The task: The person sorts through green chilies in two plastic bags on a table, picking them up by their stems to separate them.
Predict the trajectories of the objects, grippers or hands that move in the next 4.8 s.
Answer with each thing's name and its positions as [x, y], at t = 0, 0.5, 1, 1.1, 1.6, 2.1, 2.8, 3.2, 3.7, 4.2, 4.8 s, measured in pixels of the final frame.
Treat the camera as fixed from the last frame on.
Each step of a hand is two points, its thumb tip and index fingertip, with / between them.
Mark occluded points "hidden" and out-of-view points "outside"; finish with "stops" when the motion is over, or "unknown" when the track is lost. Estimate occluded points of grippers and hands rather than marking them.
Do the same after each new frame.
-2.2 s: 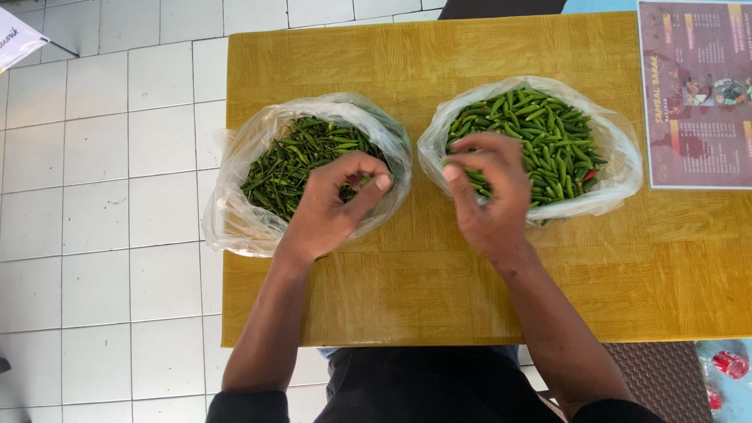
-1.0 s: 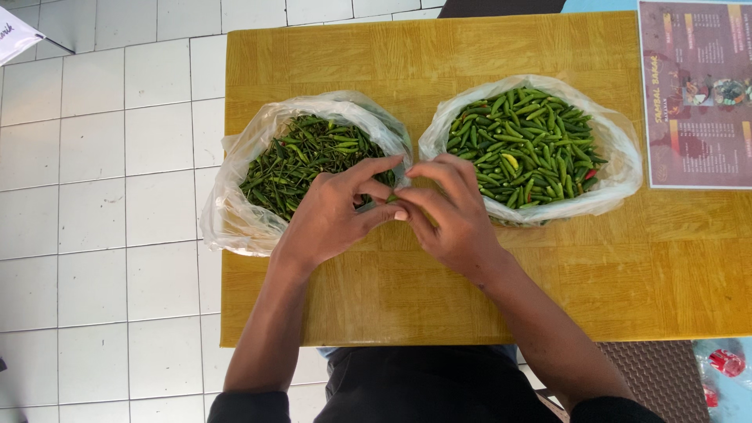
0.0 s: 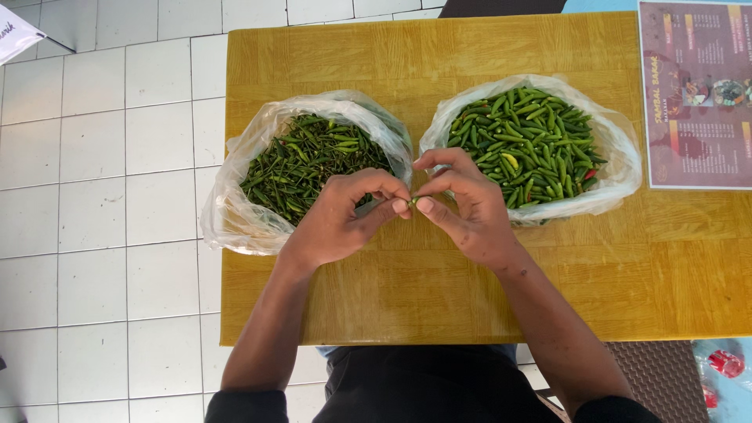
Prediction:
small green chili: hidden hidden hidden hidden hidden [410, 185] [420, 192] [421, 200] hidden hidden hidden
left hand: [405, 207]/[408, 200] [344, 180]/[343, 173] [328, 128]/[323, 121] [335, 132]/[329, 123] [334, 127]/[347, 118] [412, 193]/[406, 177] [406, 194]/[405, 183] [409, 205]/[408, 199] [355, 182]/[349, 172] [348, 153]/[342, 138] [349, 160]/[340, 147]
right hand: [417, 205]/[416, 201] [495, 140]/[500, 125] [473, 150]/[486, 120] [470, 154]/[482, 124] [459, 160]/[467, 139] [420, 192]/[420, 177] [418, 199]/[421, 185] [424, 208]/[423, 203] [487, 144]/[502, 144] [487, 143]/[508, 125] [481, 143]/[494, 133]

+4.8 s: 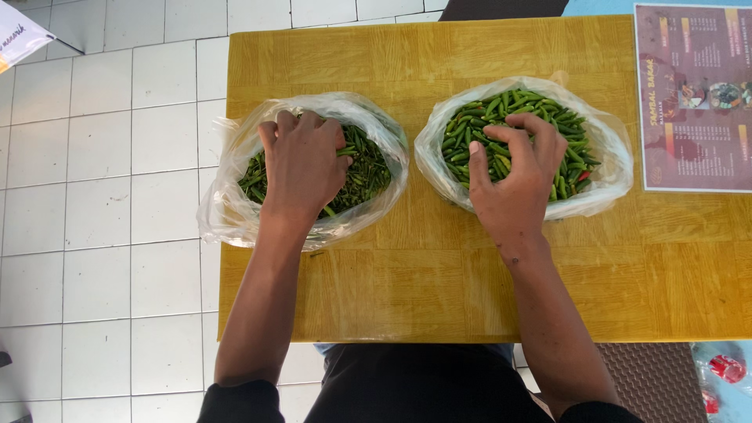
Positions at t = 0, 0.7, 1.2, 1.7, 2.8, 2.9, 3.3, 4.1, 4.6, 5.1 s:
small green chili: hidden hidden [389, 157] [421, 178] [437, 168] [454, 149] hidden hidden hidden hidden
left hand: [346, 160]/[337, 147] [348, 147]/[336, 136] [381, 157]/[387, 152] [409, 182]/[407, 172] [371, 170]/[371, 170] [337, 157]/[341, 158] [304, 154]/[302, 141] [338, 137]/[329, 135] [393, 165]/[384, 162] [400, 173]/[394, 168]
right hand: [475, 144]/[488, 134] [463, 154]/[472, 141] [431, 178]/[436, 159] [418, 186]/[422, 174] [440, 172]/[440, 166] [457, 156]/[462, 150] [466, 152]/[494, 118] [453, 156]/[470, 133] [404, 205]/[416, 176] [413, 191]/[416, 177]

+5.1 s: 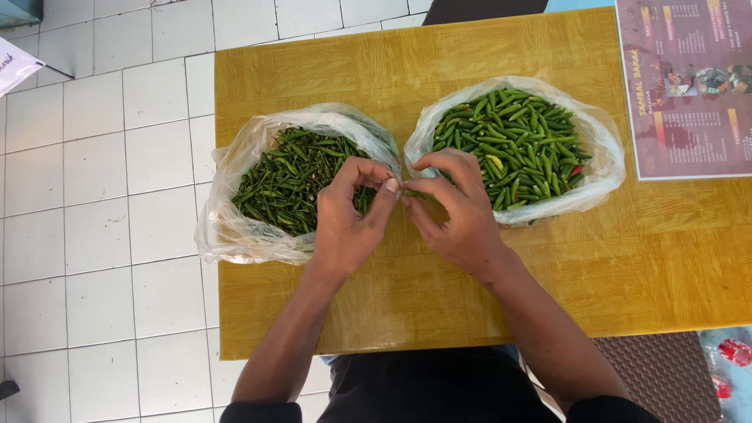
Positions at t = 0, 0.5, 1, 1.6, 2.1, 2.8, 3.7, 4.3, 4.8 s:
left hand: [393, 182]/[387, 177] [399, 190]/[393, 182] [396, 195]/[393, 191] [387, 192]/[386, 189] [387, 196]/[384, 208] [323, 172]/[324, 158] [357, 166]/[353, 157] [394, 200]/[385, 182] [387, 195]/[386, 185]
right hand: [406, 198]/[409, 184] [407, 194]/[409, 180] [408, 205]/[412, 193] [415, 201]/[415, 194] [426, 187]/[422, 186] [470, 151]/[488, 128] [428, 180]/[439, 166] [401, 201]/[406, 190] [401, 199]/[406, 186]

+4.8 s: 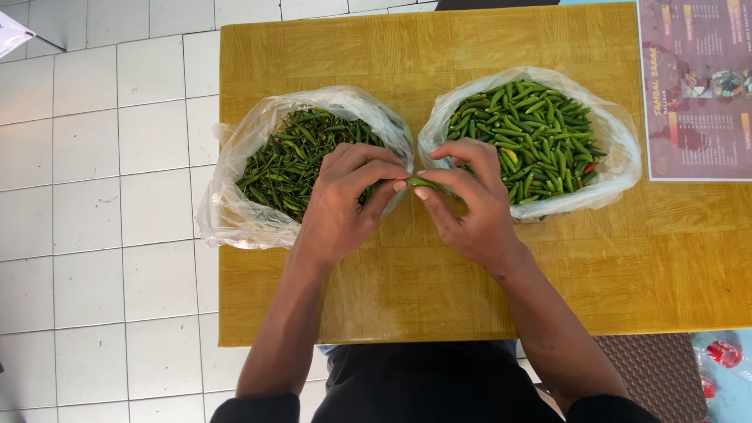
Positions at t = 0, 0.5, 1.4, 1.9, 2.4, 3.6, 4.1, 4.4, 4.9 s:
small green chili: hidden hidden hidden hidden hidden [420, 192] [425, 188] [425, 187] [424, 206]
left hand: [403, 185]/[403, 174] [403, 188]/[403, 175] [329, 175]/[319, 170] [328, 134]/[334, 125] [334, 127]/[331, 121] [405, 195]/[405, 185] [407, 191]/[404, 183] [408, 186]/[405, 177] [418, 205]/[414, 202]
right hand: [416, 190]/[423, 176] [417, 193]/[420, 179] [495, 148]/[501, 134] [474, 156]/[483, 141] [464, 156]/[470, 148] [417, 197]/[423, 187] [422, 194]/[426, 183] [421, 195]/[425, 182] [430, 209]/[428, 207]

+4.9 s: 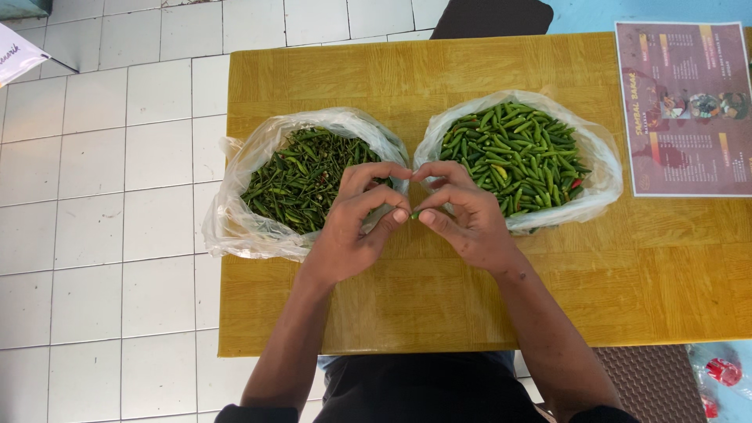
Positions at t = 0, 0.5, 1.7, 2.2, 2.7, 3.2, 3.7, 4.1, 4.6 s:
dark green chili: hidden hidden hidden [403, 183] [422, 196] [425, 207] hidden hidden hidden
left hand: [409, 213]/[405, 210] [333, 167]/[328, 164] [339, 166]/[331, 165] [385, 186]/[380, 181] [408, 202]/[407, 192] [416, 211]/[417, 207] [377, 194]/[372, 188] [298, 154]/[309, 143] [292, 150]/[298, 145]
right hand: [421, 218]/[419, 216] [477, 156]/[484, 153] [453, 171]/[471, 148] [416, 202]/[425, 172] [419, 202]/[423, 191] [432, 207]/[429, 204] [475, 166]/[485, 156] [471, 166]/[494, 135] [462, 170]/[480, 143]

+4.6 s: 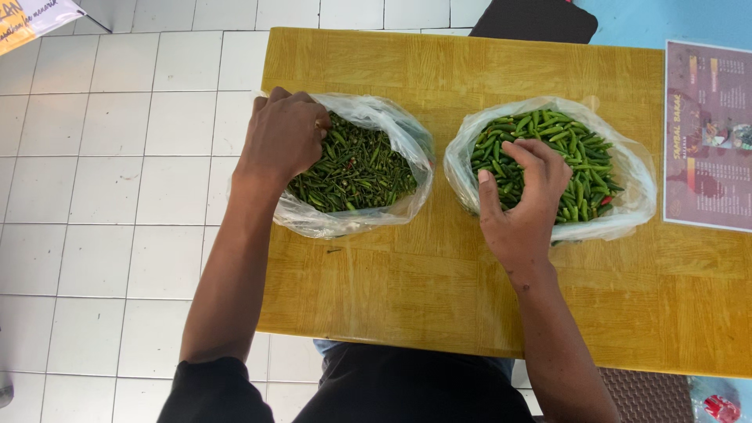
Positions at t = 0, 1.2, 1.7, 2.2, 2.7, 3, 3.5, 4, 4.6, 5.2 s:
small green chili: hidden [444, 191] [441, 206] hidden hidden hidden hidden hidden hidden hidden
dark green chili: hidden hidden hidden hidden hidden hidden hidden [432, 199] [445, 199] [444, 216]
left hand: [316, 134]/[323, 130] [428, 192]/[426, 181] [431, 208]/[430, 202] [429, 201]/[425, 191] [340, 155]/[344, 145] [312, 148]/[297, 146] [330, 132]/[326, 128] [434, 206]/[425, 181] [427, 196]/[425, 187] [432, 217]/[434, 217]
right hand: [483, 171]/[505, 146] [442, 196]/[448, 185] [445, 212]/[442, 205] [495, 165]/[501, 160] [506, 166]/[525, 137] [497, 168]/[513, 142] [486, 171]/[496, 155] [435, 205]/[437, 191] [434, 206]/[441, 193] [452, 216]/[445, 217]

